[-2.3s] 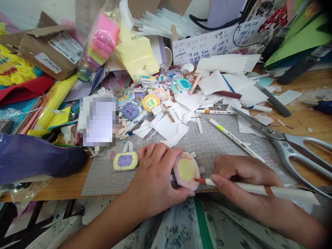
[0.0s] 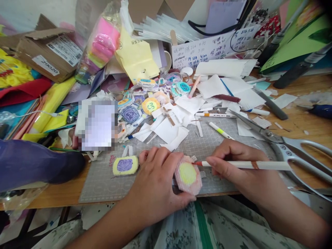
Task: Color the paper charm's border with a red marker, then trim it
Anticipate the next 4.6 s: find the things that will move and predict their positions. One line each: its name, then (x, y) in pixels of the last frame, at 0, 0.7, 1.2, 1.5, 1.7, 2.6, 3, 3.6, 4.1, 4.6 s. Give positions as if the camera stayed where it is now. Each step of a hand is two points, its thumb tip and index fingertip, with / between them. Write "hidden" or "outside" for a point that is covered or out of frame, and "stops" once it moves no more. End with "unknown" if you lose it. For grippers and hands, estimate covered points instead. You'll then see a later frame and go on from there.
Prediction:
pink and yellow paper charm: (188, 175) (188, 175) (188, 175) (188, 174) (189, 175) (183, 174) (183, 174) (183, 174) (185, 171) (204, 218)
white marker with red tip: (243, 165) (250, 164) (254, 170) (255, 177) (260, 165) hidden hidden outside (195, 137) (195, 137)
left hand: (187, 195)/(185, 160) (187, 195)/(184, 159) (187, 194)/(184, 159) (187, 195)/(184, 159) (186, 195)/(187, 158) (166, 242)/(177, 196) unknown
right hand: (211, 157)/(221, 169) (213, 156)/(225, 169) (216, 160)/(227, 174) (217, 167)/(232, 181) (222, 157)/(233, 171) unknown

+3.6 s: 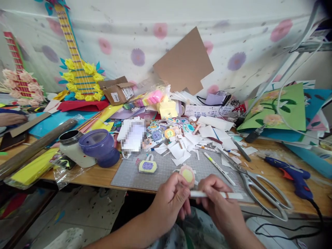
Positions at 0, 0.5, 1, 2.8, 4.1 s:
pink and yellow paper charm: (187, 176) (188, 176) (199, 192) (183, 180) (183, 192)
white marker with red tip: (214, 195) (198, 153) stops
large silver scissors: (248, 178) (248, 178) (248, 178) (225, 217) (214, 210)
left hand: (188, 185)/(187, 189) (190, 196)/(189, 169) (206, 229)/(199, 174) (173, 198)/(178, 168) (169, 217)/(185, 174)
right hand: (209, 184)/(207, 195) (221, 182)/(212, 173) (207, 180)/(199, 178) (219, 229)/(219, 200) (214, 228)/(214, 196)

